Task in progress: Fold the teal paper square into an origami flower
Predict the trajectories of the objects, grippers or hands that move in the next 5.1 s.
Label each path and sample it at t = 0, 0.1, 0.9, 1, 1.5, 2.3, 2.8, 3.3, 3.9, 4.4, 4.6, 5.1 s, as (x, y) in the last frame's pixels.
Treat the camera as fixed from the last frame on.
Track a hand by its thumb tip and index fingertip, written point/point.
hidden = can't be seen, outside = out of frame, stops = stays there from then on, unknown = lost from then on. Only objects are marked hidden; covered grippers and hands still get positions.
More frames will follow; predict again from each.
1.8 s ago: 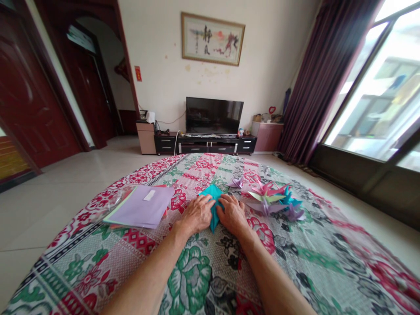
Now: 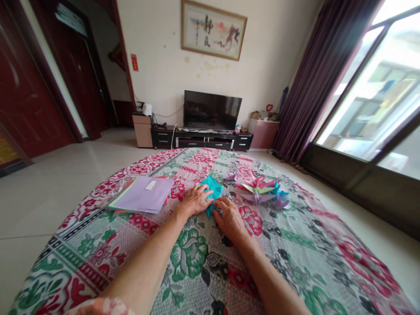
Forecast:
right hand: (215, 211)/(211, 206) (215, 212)/(210, 209) (214, 217)/(205, 215) (214, 216)/(206, 216) (211, 216)/(209, 219) (219, 216)/(206, 216) (219, 219)/(205, 215) (219, 219)/(205, 214) (219, 221)/(204, 218) (220, 222)/(205, 220) (220, 222)/(205, 221) (217, 214)/(209, 211)

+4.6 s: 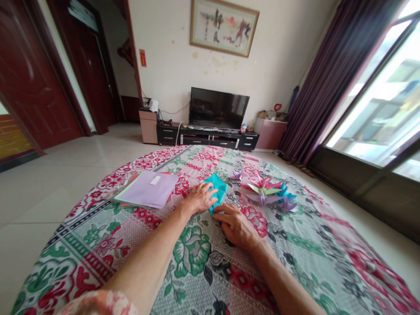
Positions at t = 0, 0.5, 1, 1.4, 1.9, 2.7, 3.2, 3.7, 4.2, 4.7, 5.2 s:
left hand: (215, 198)/(217, 191) (215, 198)/(217, 190) (216, 198)/(218, 192) (217, 199)/(219, 192) (218, 204)/(219, 190) (220, 206)/(218, 190) (219, 204)/(219, 190) (210, 201)/(217, 194) (212, 203)/(217, 199) (215, 206)/(217, 197) (215, 205)/(219, 195)
right hand: (224, 221)/(208, 219) (221, 213)/(213, 210) (219, 206)/(217, 209) (221, 198)/(220, 199) (221, 199)/(220, 196) stops

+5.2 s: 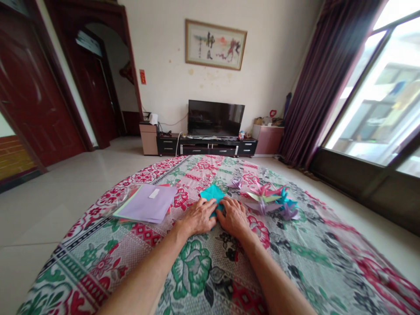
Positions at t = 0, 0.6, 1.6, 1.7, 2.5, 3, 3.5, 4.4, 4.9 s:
left hand: (215, 217)/(218, 206) (215, 218)/(219, 207) (215, 218)/(219, 206) (215, 217)/(219, 206) (215, 220)/(219, 206) (215, 220)/(219, 207) (209, 211)/(218, 206) (209, 212)/(217, 208) (202, 199)/(209, 191)
right hand: (219, 210)/(219, 204) (222, 204)/(223, 201) (221, 212)/(225, 193) (220, 215)/(225, 194) (222, 206)/(224, 193) (232, 194)/(228, 192) (218, 214)/(215, 206) (212, 221)/(214, 205) (217, 225)/(213, 210)

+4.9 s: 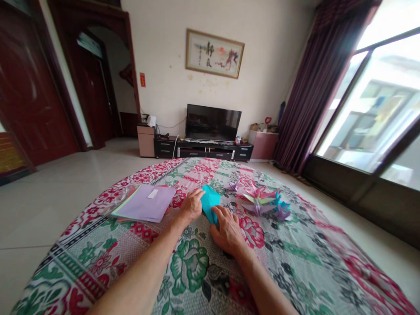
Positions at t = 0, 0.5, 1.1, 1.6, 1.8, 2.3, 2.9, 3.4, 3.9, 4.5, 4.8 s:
left hand: (199, 200)/(207, 192) (201, 211)/(206, 195) (193, 212)/(203, 214) (203, 216)/(213, 219) (202, 215)/(209, 206) (198, 218)/(203, 196) (197, 203)/(206, 201) (193, 207)/(203, 201) stops
right hand: (214, 225)/(210, 210) (221, 218)/(216, 210) (217, 211)/(217, 213) (220, 212)/(217, 214) (212, 214)/(213, 216) (212, 224)/(214, 217) (224, 225)/(218, 223) (226, 218)/(220, 221) (219, 221)/(217, 220) (229, 218)/(223, 214) (225, 224)/(221, 214)

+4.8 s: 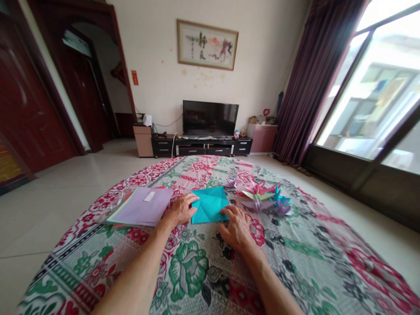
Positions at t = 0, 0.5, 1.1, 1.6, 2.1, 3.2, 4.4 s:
left hand: (193, 207)/(201, 199) (188, 211)/(204, 205) (193, 210)/(210, 209) (197, 212)/(206, 213) (198, 213)/(203, 213) (197, 203)/(203, 199) (207, 206)/(201, 205)
right hand: (224, 223)/(220, 213) (224, 216)/(220, 212) (227, 215)/(222, 212) (224, 219)/(220, 216) (219, 221)/(213, 213) (221, 214)/(222, 218) (217, 215)/(214, 216)

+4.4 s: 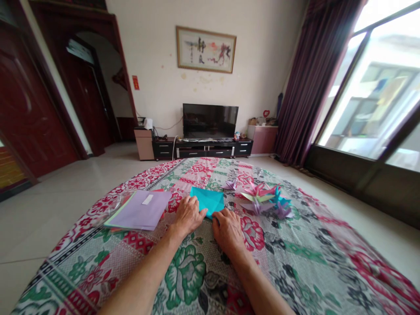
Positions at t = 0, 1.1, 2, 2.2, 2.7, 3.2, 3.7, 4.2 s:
left hand: (206, 209)/(200, 208) (201, 208)/(204, 206) (202, 215)/(203, 203) stops
right hand: (215, 218)/(212, 219) (214, 229)/(203, 228) (216, 231)/(203, 230) (217, 232)/(204, 231) (219, 231)/(206, 231) (217, 234)/(201, 227) (215, 234)/(201, 229) (217, 235)/(200, 230)

